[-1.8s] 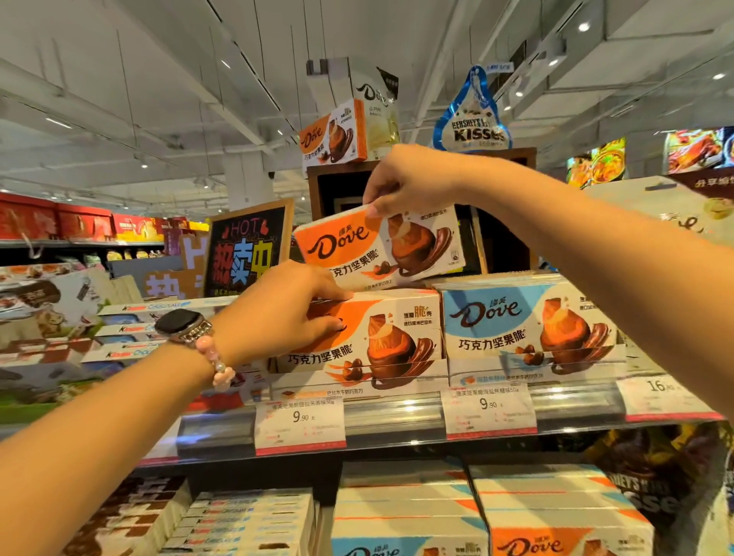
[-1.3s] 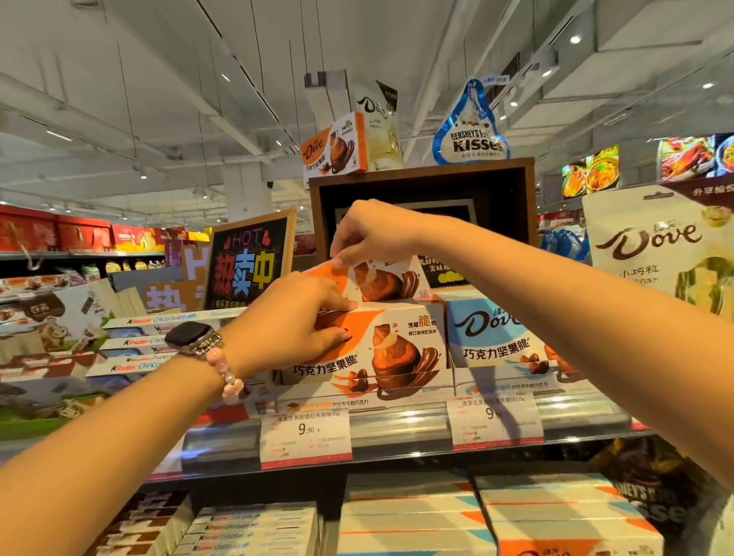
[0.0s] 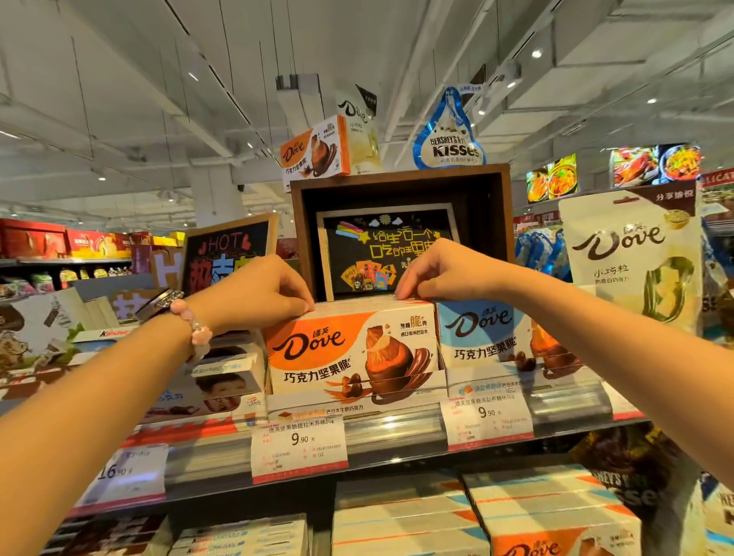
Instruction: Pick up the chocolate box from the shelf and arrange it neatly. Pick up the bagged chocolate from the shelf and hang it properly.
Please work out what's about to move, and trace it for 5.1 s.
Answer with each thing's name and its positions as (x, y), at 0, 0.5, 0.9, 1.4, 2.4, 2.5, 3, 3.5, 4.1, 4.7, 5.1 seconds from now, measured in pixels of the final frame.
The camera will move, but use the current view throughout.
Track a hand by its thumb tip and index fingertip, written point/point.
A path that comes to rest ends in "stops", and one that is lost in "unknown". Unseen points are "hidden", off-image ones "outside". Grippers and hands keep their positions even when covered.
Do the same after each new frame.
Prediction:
white Dove chocolate pouch: (634, 261) (634, 261) (634, 261) (654, 273) outside outside outside outside outside outside outside
brown Hershey's Kisses bag: hidden outside outside outside outside outside outside outside (671, 545) (640, 514) (693, 489)
white Dove chocolate pouch: hidden (672, 501) (672, 501) (672, 501) (672, 501) (672, 501) (672, 501) (672, 501) (655, 482) (649, 483) (672, 468)
left hand: (312, 304)/(323, 311) (356, 275)/(361, 277) (569, 252)/(569, 244) (626, 247)/(579, 231) outside/(733, 212) outside outside/(721, 439) outside outside outside outside
right hand: (410, 291)/(396, 299) (458, 256)/(434, 245) (690, 229)/(667, 220) outside outside outside outside outside (708, 454)/(664, 403) (706, 466)/(694, 451) outside

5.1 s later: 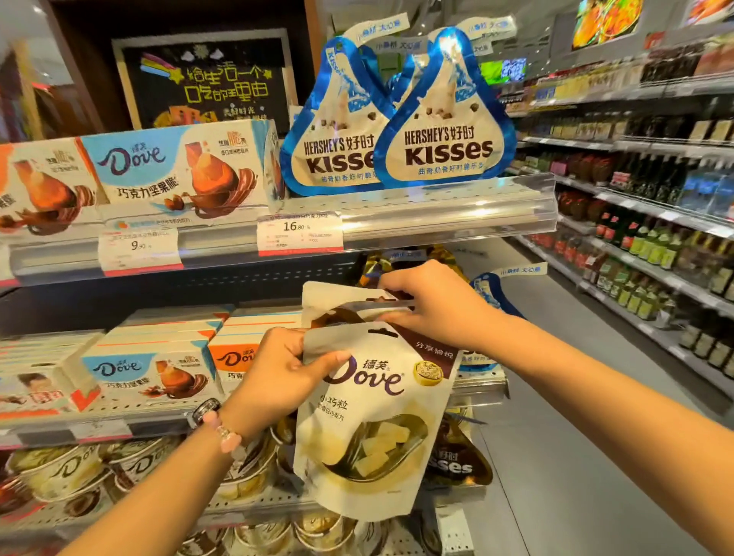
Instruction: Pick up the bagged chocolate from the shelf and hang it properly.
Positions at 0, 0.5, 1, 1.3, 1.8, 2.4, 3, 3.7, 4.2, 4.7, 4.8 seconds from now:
white Dove chocolate pouch: (373, 421) (373, 428) (356, 409) (312, 388) (268, 336) (266, 343) (294, 373) (347, 407) (348, 412) (292, 387) (275, 391)
brown Hershey's Kisses bag: (341, 316) (346, 327) (326, 305) (271, 276) (197, 222) (199, 230) (236, 265) (410, 326) (420, 334) (401, 324) (399, 323)
white Dove chocolate pouch: (350, 303) (387, 313) (366, 292) (316, 263) (244, 200) (241, 210) (269, 252) (327, 295) (338, 295) (273, 289) (260, 289)
blue Hershey's Kisses bag: (487, 315) (487, 315) (475, 330) (450, 284) (369, 108) (352, 130) stops
left hand: (349, 350)/(357, 338) (352, 361)/(362, 340) (335, 344)/(341, 332) (284, 317)/(287, 311) (226, 269)/(230, 255) (225, 279)/(230, 268) (261, 311)/(265, 308) (319, 353)/(320, 343) (318, 351)/(323, 338) (258, 343)/(261, 338) (247, 341)/(251, 339)
right hand: (367, 316)/(377, 305) (487, 328)/(518, 289) (469, 334)/(475, 320) (439, 289)/(450, 272) (377, 123)/(400, 111) (358, 138)/(370, 128) (379, 213)/(384, 206) (378, 359)/(371, 359) (387, 354)/(397, 358) (442, 297)/(441, 308) (446, 300)/(445, 310)

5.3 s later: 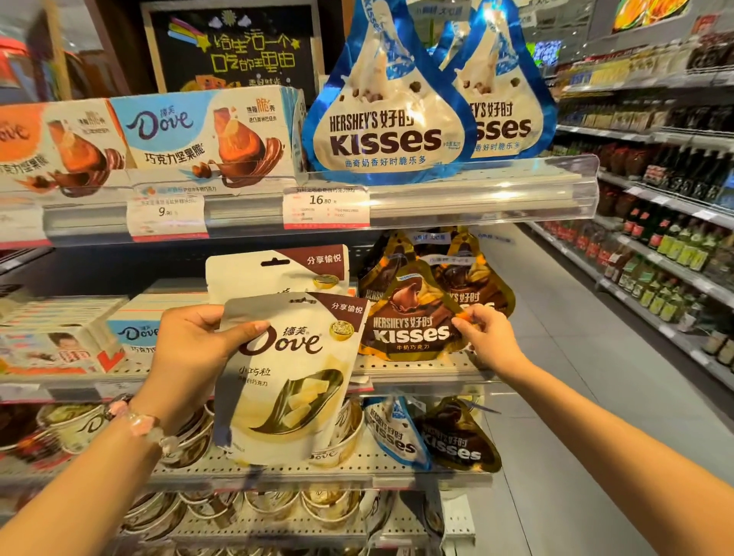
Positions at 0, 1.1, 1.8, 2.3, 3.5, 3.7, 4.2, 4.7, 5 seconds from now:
white Dove chocolate pouch: (289, 378) (344, 451) (333, 490) (357, 476) (389, 428) (398, 420) stops
white Dove chocolate pouch: (279, 271) (335, 372) (322, 412) (351, 401) (303, 474) (295, 473) (312, 465) (348, 472) (355, 480)
blue Hershey's Kisses bag: (396, 431) (407, 441) (439, 460) (436, 526) (403, 480) (396, 475) (443, 497) (486, 493) (501, 488)
left hand: (267, 322)/(267, 308) (319, 416)/(322, 399) (314, 456)/(314, 440) (344, 446)/(342, 437) (278, 487)/(251, 410) (269, 487)/(268, 465) (294, 473)/(296, 461) (330, 468)/(330, 464) (348, 465)/(338, 475)
right hand: (455, 319)/(456, 323) (409, 416)/(411, 411) (448, 431)/(442, 441) (400, 449)/(397, 443) (420, 429)/(412, 443) (410, 422)/(403, 440) (450, 438)/(453, 448) (470, 435)/(472, 437) (483, 432)/(491, 449)

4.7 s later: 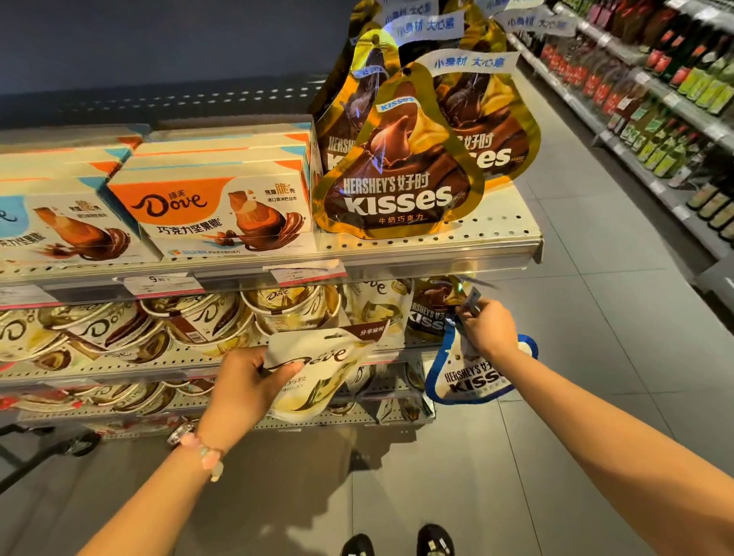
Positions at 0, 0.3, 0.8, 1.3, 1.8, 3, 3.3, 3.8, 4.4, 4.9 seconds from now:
white Dove chocolate pouch: (321, 370) (329, 376) (416, 347) (438, 307) (442, 303) (448, 308) stops
blue Hershey's Kisses bag: (474, 367) (492, 363) (595, 393) (644, 409) (619, 402) (584, 237) (565, 244) (557, 242) (566, 188) hidden
brown Hershey's Kisses bag: (436, 310) (447, 310) (532, 325) (565, 341) (533, 338) (485, 176) (486, 175) (493, 174) stops
left hand: (301, 364)/(301, 360) (323, 358)/(312, 368) (408, 336)/(400, 350) (432, 300)/(427, 315) (436, 301)/(427, 312) (374, 267)/(376, 248) (364, 282)/(370, 263) (444, 260)/(423, 238) (434, 226)/(411, 228) outside
right hand: (459, 311)/(462, 313) (476, 309)/(482, 325) (561, 321)/(559, 325) (596, 337)/(594, 344) (565, 331)/(563, 338) (532, 131)/(570, 165) (534, 142)/(549, 180) (575, 121)/(616, 121) (588, 230)/(546, 187) outside

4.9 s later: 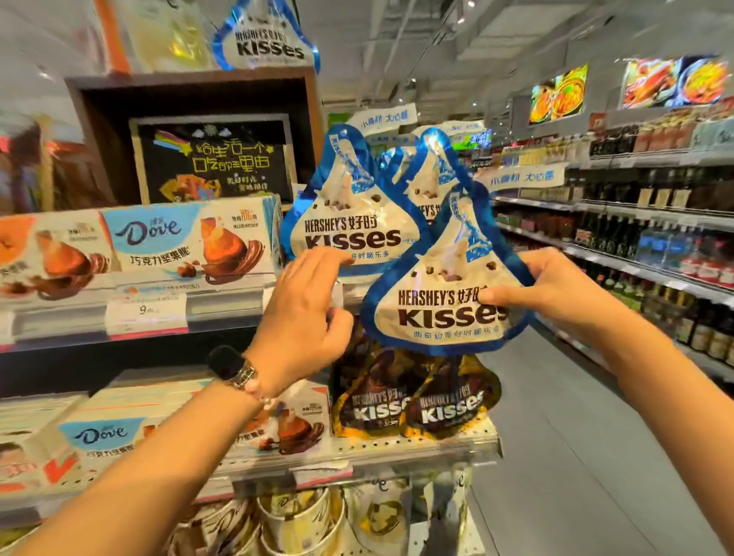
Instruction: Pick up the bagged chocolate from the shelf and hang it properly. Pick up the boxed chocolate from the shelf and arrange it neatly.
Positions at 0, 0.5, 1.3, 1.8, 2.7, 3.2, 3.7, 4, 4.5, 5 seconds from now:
blue Hershey's Kisses bag: (447, 284) (452, 185) (441, 203) (443, 206) (343, 234) stops
blue Dove chocolate box: (126, 438) (126, 438) (126, 438) (126, 438) (126, 438) (154, 436) (90, 433) (65, 450) (79, 456) (83, 462)
orange Dove chocolate box: (275, 426) (275, 426) (275, 426) (275, 426) (275, 426) (260, 429) (230, 400) (164, 418) (128, 424) (119, 420)
left hand: (344, 303)/(352, 262) (366, 317)/(364, 267) (368, 309)/(367, 262) (360, 323)/(358, 267) (161, 439)/(160, 410) (158, 433)/(165, 400) (57, 433)/(100, 386) (50, 449)/(94, 399) (49, 462)/(67, 426) (79, 454)/(85, 422)
right hand: (485, 298)/(473, 282) (480, 202)/(470, 192) (467, 215)/(473, 192) (470, 224)/(486, 178) (249, 423)/(257, 387) (246, 423)/(257, 398) (212, 392)/(208, 375) (142, 402)/(135, 380) (114, 410)/(110, 395) (112, 396)/(124, 392)

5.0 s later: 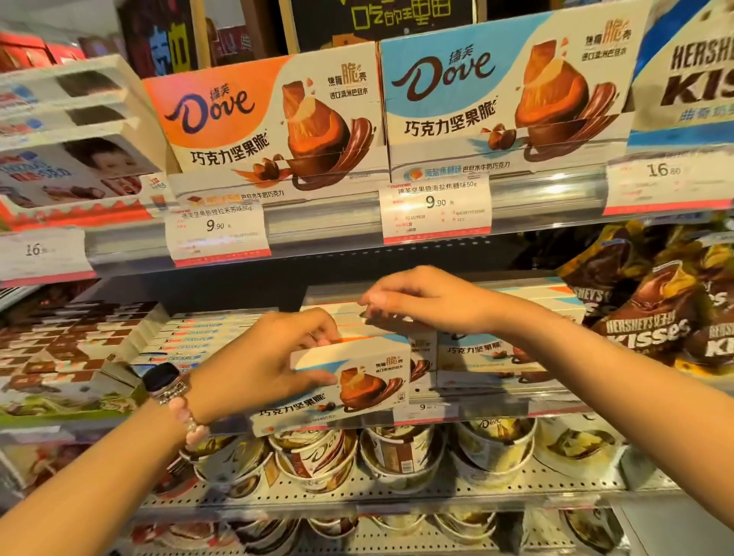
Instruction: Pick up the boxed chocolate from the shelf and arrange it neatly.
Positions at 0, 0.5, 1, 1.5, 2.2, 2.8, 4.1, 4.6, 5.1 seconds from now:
blue Dove chocolate box: (330, 385) (463, 326) (510, 320) (504, 349) stops
orange Dove chocolate box: (384, 344) (365, 361) stops
blue Dove chocolate box: hidden hidden hidden hidden hidden hidden (359, 290) (344, 307) (325, 331)
orange Dove chocolate box: hidden hidden hidden hidden hidden hidden (486, 261) (420, 277) (356, 292)
left hand: (347, 379)/(344, 344) (408, 351)/(402, 283) (405, 353)/(413, 301) (408, 350)/(417, 302) (378, 300)/(384, 296) (402, 316)/(384, 300) (342, 280)/(323, 270) unknown
right hand: (366, 315)/(358, 311) (497, 294)/(468, 280) (540, 303)/(517, 283) (531, 328)/(507, 308) (506, 294)/(502, 289) (515, 296)/(513, 300) (518, 233)/(539, 228) unknown

